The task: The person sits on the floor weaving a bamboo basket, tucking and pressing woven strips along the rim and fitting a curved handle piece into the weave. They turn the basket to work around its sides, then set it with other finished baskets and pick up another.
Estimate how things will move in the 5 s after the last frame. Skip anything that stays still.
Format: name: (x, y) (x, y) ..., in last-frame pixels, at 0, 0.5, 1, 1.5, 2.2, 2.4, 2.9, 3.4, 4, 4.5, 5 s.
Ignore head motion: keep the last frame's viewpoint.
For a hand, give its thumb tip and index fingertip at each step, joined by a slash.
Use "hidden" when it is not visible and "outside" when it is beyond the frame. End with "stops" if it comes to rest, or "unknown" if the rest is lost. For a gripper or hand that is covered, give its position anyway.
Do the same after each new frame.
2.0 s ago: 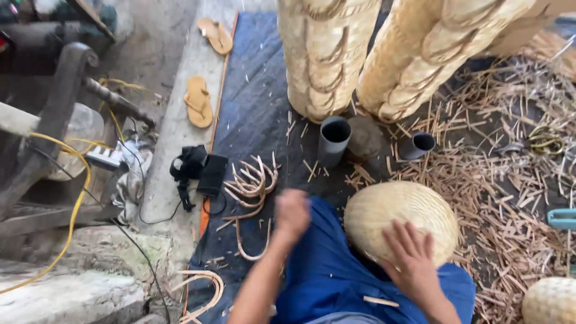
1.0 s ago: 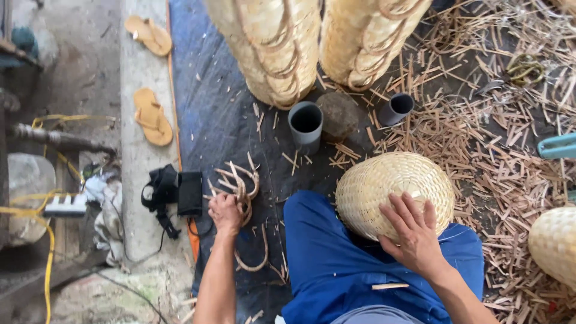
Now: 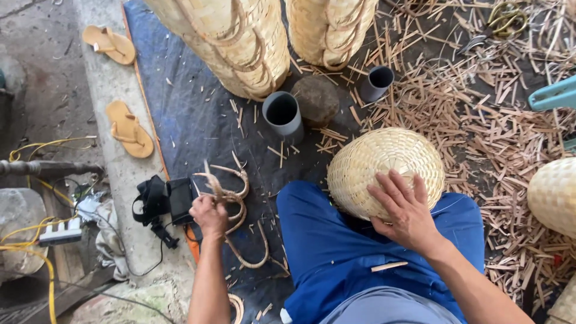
woven bamboo basket: (385, 174) (389, 174) (397, 175) (397, 175) (381, 187) (391, 198) (434, 216) (449, 229) (472, 257) (444, 273) (447, 288)
curved rattan handle: (214, 187) (158, 197) (363, 188) outside outside (467, 205) (507, 217) (507, 242) (500, 257) (539, 210) (453, 197)
curved rattan handle: (216, 193) (151, 209) (386, 205) outside outside stops
left hand: (221, 202)/(215, 198) (170, 206)/(171, 206) (360, 229)/(360, 206) (310, 183)/(306, 171) (337, 168)/(331, 157) (349, 180)/(338, 163) (370, 218)/(361, 197) (406, 269)/(399, 235) (430, 168)/(402, 176) (412, 194)/(391, 194) (431, 231)/(403, 200)
right hand: (374, 219)/(370, 186) (375, 217)/(372, 186) (372, 239)/(378, 216) outside outside (451, 214)/(445, 204) (493, 226)/(477, 213) (500, 252)/(494, 248) (511, 275)/(507, 266) outside/(551, 199) (461, 195)/(452, 182)

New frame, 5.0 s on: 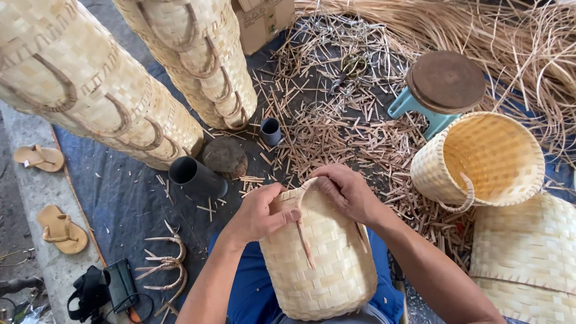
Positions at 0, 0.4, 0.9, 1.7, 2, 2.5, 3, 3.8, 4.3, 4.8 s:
woven bamboo basket: (317, 254) (322, 254) (320, 248) (324, 241) (319, 232) (321, 239) (321, 240) (321, 236) (322, 235) (323, 240)
curved rattan handle: (315, 186) (318, 196) (315, 193) (330, 174) (343, 165) (324, 173) (321, 188) (324, 186) (318, 184) (314, 191)
left hand: (302, 216)/(287, 201) (304, 222)/(289, 202) (306, 223)/(284, 200) (322, 260)/(307, 241) (316, 250)/(301, 231) (328, 253)/(306, 237) (331, 262)/(307, 243) (334, 271)/(313, 256) stops
right hand: (319, 182)/(313, 175) (310, 193)/(305, 185) (310, 192)/(304, 184) (328, 168)/(320, 169) (343, 161)/(341, 162) (321, 166)/(322, 167) (318, 186)/(323, 185) (320, 185)/(321, 184) (313, 180)/(324, 181) (308, 191)/(316, 190)

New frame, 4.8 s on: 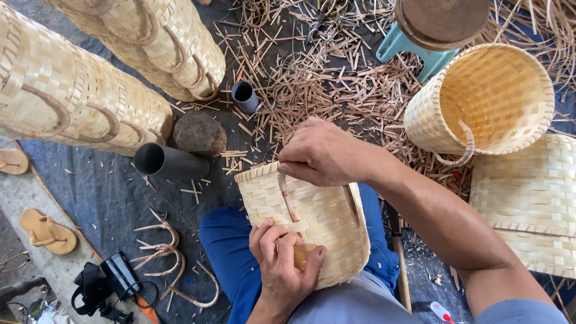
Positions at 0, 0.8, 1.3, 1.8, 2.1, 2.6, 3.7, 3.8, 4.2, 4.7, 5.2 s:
woven bamboo basket: (306, 225) (326, 231) (314, 220) (319, 221) (317, 220) (313, 216) (327, 224) (328, 226) (322, 233) (323, 225) (351, 204)
curved rattan handle: (290, 171) (293, 181) (290, 159) (290, 158) (277, 162) (244, 170) (286, 171) (293, 172) (291, 168) (296, 174) (272, 205)
left hand: (322, 249)/(298, 239) (290, 190)/(267, 157) (273, 159)/(277, 150) (270, 158)/(275, 151) (253, 158)/(272, 152) (227, 159)/(257, 158) (273, 155)/(285, 163) (283, 154)/(289, 164) (284, 150)/(284, 169) (303, 151)/(292, 166) (255, 193)/(283, 195)
right hand: (283, 174)/(293, 170) (289, 181)/(283, 172) (324, 183)/(301, 142) (325, 184)/(306, 149) (301, 181)/(303, 165) (273, 174)/(284, 161) (304, 179)/(320, 173) (310, 180)/(324, 175) (308, 176)/(330, 171) (311, 180)/(325, 177) (374, 151)/(363, 129)

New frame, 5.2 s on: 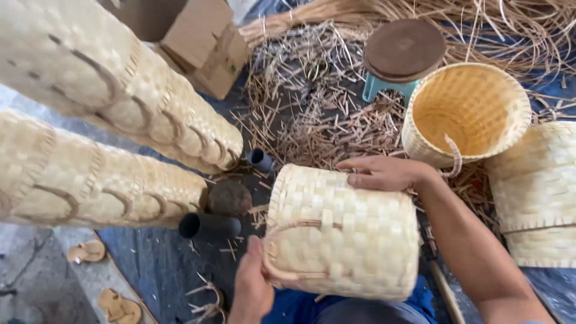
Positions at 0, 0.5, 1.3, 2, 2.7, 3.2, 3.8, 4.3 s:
woven bamboo basket: (342, 232) (347, 247) (342, 250) (345, 246) (339, 242) (300, 241) (299, 243) (284, 241)
curved rattan handle: (275, 248) (292, 261) (295, 266) (291, 255) (286, 263) hidden hidden hidden
curved rattan handle: (455, 158) (455, 158) (455, 158) (455, 158) (455, 158) (455, 158) (445, 146) (369, 190)
left hand: (257, 240)/(284, 237) (288, 261)/(281, 245) (295, 259)/(293, 245) (325, 287)/(310, 276) (293, 274)/(275, 249) (223, 238)/(233, 233) (241, 244)/(238, 230) (217, 241)/(222, 232)
right hand: (345, 182)/(339, 165) (338, 207)/(321, 187) (326, 219)/(307, 198) (325, 203)/(313, 196) (330, 195)/(318, 185) (349, 188)/(329, 182) (443, 154)/(456, 152) (369, 198)/(363, 189)

